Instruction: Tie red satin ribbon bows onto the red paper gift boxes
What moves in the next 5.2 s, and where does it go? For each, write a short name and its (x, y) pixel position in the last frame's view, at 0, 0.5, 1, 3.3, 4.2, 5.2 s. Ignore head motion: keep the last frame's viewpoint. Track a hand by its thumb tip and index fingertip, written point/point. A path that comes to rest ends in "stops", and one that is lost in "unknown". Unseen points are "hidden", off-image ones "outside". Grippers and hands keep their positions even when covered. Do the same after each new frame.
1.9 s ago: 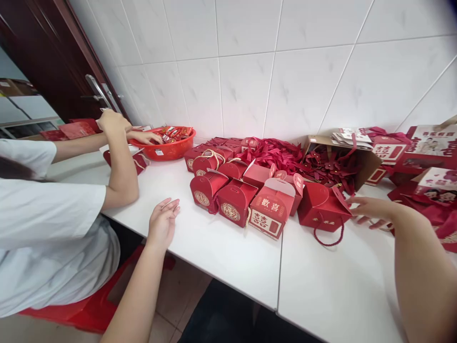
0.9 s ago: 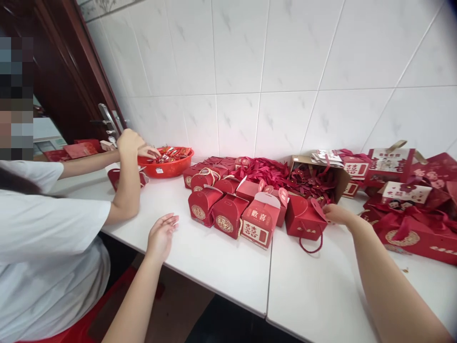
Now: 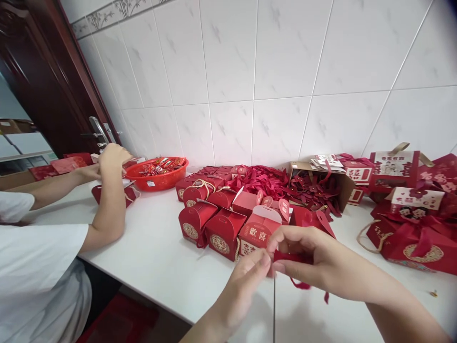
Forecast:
red paper gift box with gold characters: (258, 232) (258, 232) (258, 232) (250, 273) (252, 283) (251, 287)
red satin ribbon: (294, 267) (287, 282) (287, 282) (367, 256) (313, 302) (309, 302)
left hand: (268, 253)/(283, 269) (276, 255)/(273, 290) (270, 261)/(262, 285) (231, 287)/(254, 257) (251, 270)/(260, 263) (252, 253)/(259, 264)
right hand: (272, 266)/(269, 264) (276, 265)/(278, 266) (307, 288)/(322, 298) (326, 218)/(332, 232) (275, 262)/(289, 281) (270, 267)/(277, 270)

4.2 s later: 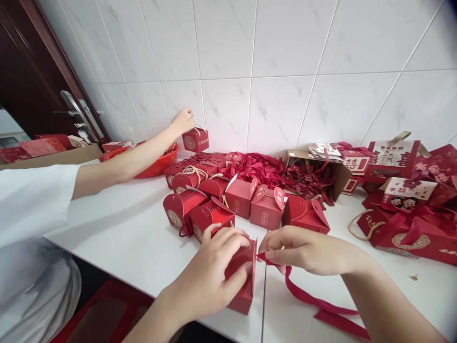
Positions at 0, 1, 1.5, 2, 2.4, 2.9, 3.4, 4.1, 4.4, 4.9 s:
red paper gift box with gold characters: (241, 276) (241, 282) (238, 277) (239, 290) (259, 305) (267, 308) (272, 303) (264, 267) stops
red satin ribbon: (307, 298) (302, 298) (301, 286) (296, 299) (292, 307) (296, 307) (258, 273) (289, 265) (288, 252) (264, 242)
left hand: (241, 263)/(251, 256) (242, 246)/(250, 257) (234, 235)/(235, 234) (217, 250)/(217, 254) (227, 256)/(229, 256) (233, 265)/(236, 273) (179, 250)/(173, 259) (251, 252)/(248, 240) (250, 249)/(245, 252) (227, 234)/(213, 258)
right hand: (267, 256)/(282, 275) (262, 261)/(269, 264) (261, 246)/(261, 249) unknown

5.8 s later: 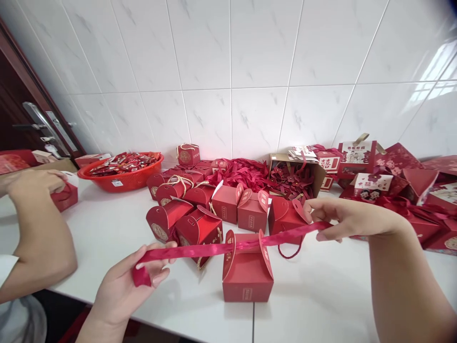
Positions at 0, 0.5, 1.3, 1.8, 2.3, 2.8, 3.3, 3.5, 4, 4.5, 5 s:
red paper gift box with gold characters: (247, 270) (247, 270) (247, 270) (247, 270) (245, 275) (238, 281) stops
red satin ribbon: (245, 245) (243, 244) (239, 248) (238, 251) (238, 251) (239, 254) (240, 248) (241, 247) (241, 245) (242, 239) (248, 226)
left hand: (154, 250)/(155, 248) (166, 193)/(173, 192) (220, 159)/(217, 166) (220, 150)/(239, 166) (211, 157)/(220, 163) (223, 159)/(221, 156) (224, 153)/(223, 152) (226, 155)/(225, 155) (258, 194)/(230, 183) (242, 196)/(239, 185) (194, 204)/(201, 204)
right hand: (316, 237)/(318, 225) (304, 201)/(293, 195) (288, 163)/(289, 167) (292, 162)/(291, 168) (314, 163)/(315, 170) (295, 158)/(296, 163) (295, 155)/(296, 156) (292, 157)/(294, 159) (263, 186)/(250, 183) (266, 205)/(246, 207) (316, 225)/(312, 226)

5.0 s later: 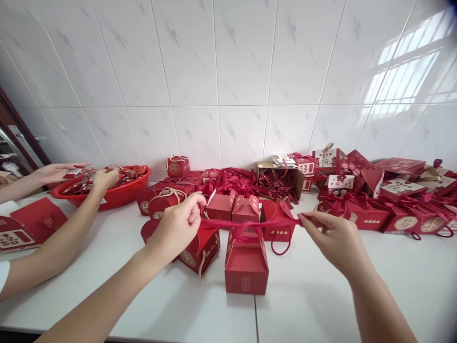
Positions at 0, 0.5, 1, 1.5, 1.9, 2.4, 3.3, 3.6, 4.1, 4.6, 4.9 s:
red paper gift box with gold characters: (246, 265) (247, 263) (248, 263) (250, 263) (250, 264) (252, 271) (251, 273) (251, 271) (248, 278) stops
red satin ribbon: (246, 227) (248, 248) (250, 247) (249, 249) (248, 253) (261, 252) (253, 243) (251, 245) (243, 248) (255, 241) (252, 245)
left hand: (196, 212)/(202, 211) (171, 251)/(180, 257) (236, 247)/(240, 246) (239, 249)/(232, 245) (243, 254)/(229, 249) (252, 259)/(246, 247) (244, 243)/(237, 235) (238, 243)/(230, 248) (247, 239)/(237, 256) (255, 248)/(253, 242) (249, 251)/(247, 255)
right hand: (301, 220)/(298, 222) (325, 253)/(327, 260) (268, 241)/(263, 240) (260, 245)/(272, 260) (265, 246)/(281, 258) (276, 248)/(280, 260) (253, 245)/(254, 251) (255, 244)/(253, 253) (251, 251)/(242, 254) (252, 245)/(269, 266) (255, 243)/(267, 242)

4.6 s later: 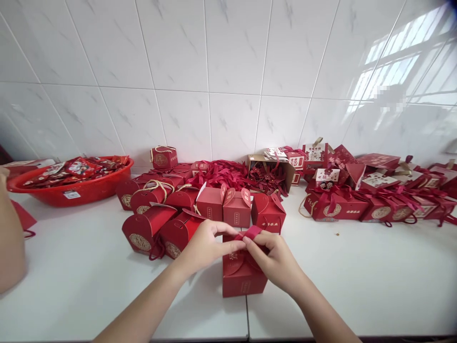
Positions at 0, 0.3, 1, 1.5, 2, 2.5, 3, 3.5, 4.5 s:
red paper gift box with gold characters: (243, 270) (243, 270) (244, 270) (243, 270) (239, 272) (238, 269) (240, 280) stops
red satin ribbon: (247, 234) (243, 238) (244, 238) (246, 237) (247, 240) (246, 244) (246, 261) (242, 271) (245, 280)
left hand: (247, 241)/(245, 235) (240, 244)/(239, 249) (237, 241)/(235, 237) (236, 240)/(234, 236) (240, 245)/(242, 246) (239, 245)/(240, 248) (236, 255)/(235, 260) (233, 258)/(233, 260) (222, 246)/(228, 252)
right hand: (244, 239)/(261, 259) (247, 236)/(259, 235) (246, 243)/(243, 247) (245, 243)/(241, 254) (247, 250)/(238, 246) (244, 264)/(238, 247) (257, 263)/(249, 259) (262, 292)/(257, 278) (248, 274)/(231, 276)

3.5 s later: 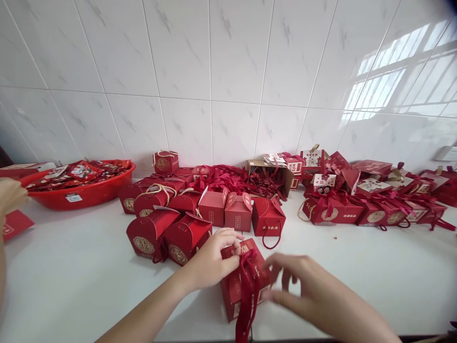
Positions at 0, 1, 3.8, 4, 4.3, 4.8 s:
red satin ribbon: (246, 272) (250, 281) (250, 284) (249, 281) (246, 268) (246, 266)
left hand: (237, 259)/(237, 261) (226, 247)/(233, 253) (242, 264)/(236, 271) (244, 258)/(229, 269) (243, 248)/(234, 266) (251, 255)/(249, 257)
right hand: (266, 290)/(261, 277) (252, 274)/(236, 277) (255, 273)/(236, 278) (254, 275)/(236, 278) (261, 258)/(245, 251) (260, 251)/(260, 250)

